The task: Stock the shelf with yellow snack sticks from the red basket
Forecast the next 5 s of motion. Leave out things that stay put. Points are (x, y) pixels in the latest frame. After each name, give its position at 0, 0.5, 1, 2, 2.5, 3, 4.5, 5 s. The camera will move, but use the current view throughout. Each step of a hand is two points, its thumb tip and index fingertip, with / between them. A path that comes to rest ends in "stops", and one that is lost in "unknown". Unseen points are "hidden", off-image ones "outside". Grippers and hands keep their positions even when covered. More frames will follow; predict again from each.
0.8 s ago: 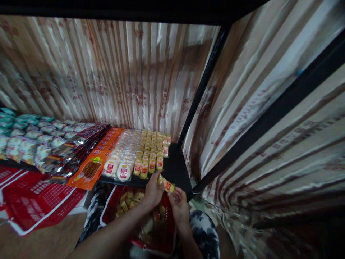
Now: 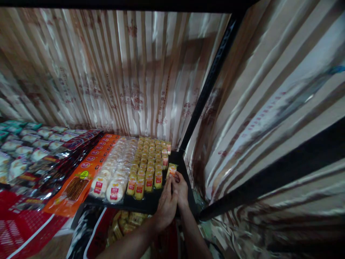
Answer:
yellow snack stick packet: (172, 171) (166, 164) stops
yellow snack stick packet: hidden hidden hidden hidden hidden hidden (176, 187) (167, 172)
left hand: (175, 191)/(171, 180) (172, 179)/(171, 172) (171, 182)/(169, 174) outside/(133, 256) (131, 243)/(129, 240) unknown
right hand: (171, 175)/(172, 172) (167, 169)/(169, 164) (166, 170)/(170, 164) outside unknown

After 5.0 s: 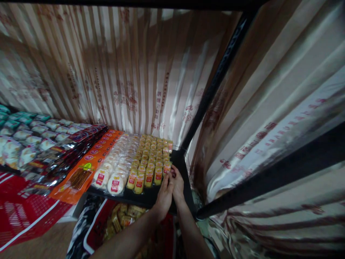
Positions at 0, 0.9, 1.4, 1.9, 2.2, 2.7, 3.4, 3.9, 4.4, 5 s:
yellow snack stick packet: hidden hidden hidden hidden hidden hidden (161, 210) (181, 167) (180, 151) (177, 146)
left hand: (171, 181)/(169, 173) (164, 191)/(167, 186) unknown
right hand: (169, 172)/(171, 166) (167, 178)/(171, 173) (142, 221)/(139, 220) (128, 231)/(126, 224) (129, 231)/(127, 225) (132, 229)/(132, 218) (161, 216)/(162, 207) (180, 173)/(180, 169) (180, 155)/(182, 154) (177, 150)/(180, 149)

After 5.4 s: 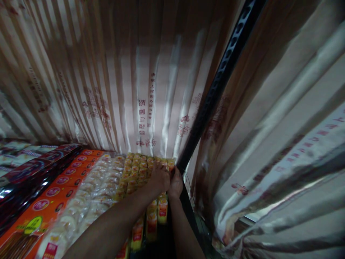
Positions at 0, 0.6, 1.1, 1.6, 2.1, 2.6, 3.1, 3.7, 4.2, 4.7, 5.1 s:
yellow snack stick packet: (162, 211) (162, 211) (162, 211) (169, 224) (166, 224) (162, 203) stops
left hand: (169, 177)/(168, 176) (176, 196)/(180, 189) outside/(163, 253) outside/(171, 258) outside outside outside unknown
right hand: (172, 173)/(174, 167) (178, 193)/(180, 184) (171, 191)/(172, 186) (187, 214)/(187, 204) (165, 227)/(171, 216) (160, 206)/(166, 193) (173, 251)/(178, 231) outside unknown

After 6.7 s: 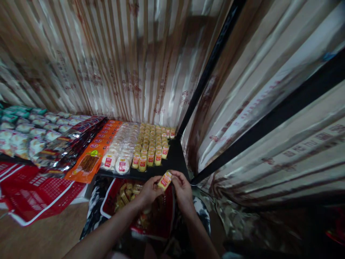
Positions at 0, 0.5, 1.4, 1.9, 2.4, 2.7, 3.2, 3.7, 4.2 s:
yellow snack stick packet: (165, 153) (165, 153) (165, 153) (165, 153) (165, 153) (165, 153) (170, 157) (174, 151) (171, 140)
yellow snack stick packet: (165, 181) (174, 161) (172, 136) (170, 133) stops
left hand: (164, 191)/(164, 178) (169, 170)/(168, 160) unknown
right hand: (172, 176)/(173, 173) (174, 166)/(177, 163) (173, 140)/(173, 139) (172, 139)/(172, 140) (177, 140)/(176, 140) (175, 151)/(175, 151) (167, 157)/(168, 154) (177, 153)/(177, 155) (175, 144)/(173, 144)

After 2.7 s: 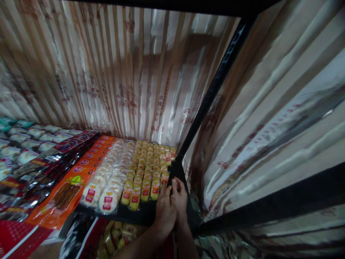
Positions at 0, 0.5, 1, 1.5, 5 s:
yellow snack stick packet: (164, 182) (169, 186) (173, 179) (170, 162) (166, 165)
left hand: (171, 198)/(172, 186) (167, 199)/(166, 187) (171, 199)/(170, 191) (171, 187)/(166, 178) unknown
right hand: (174, 181)/(175, 179) (165, 188)/(166, 183) (177, 184)/(177, 186) (175, 168)/(173, 169) (133, 250)/(132, 235)

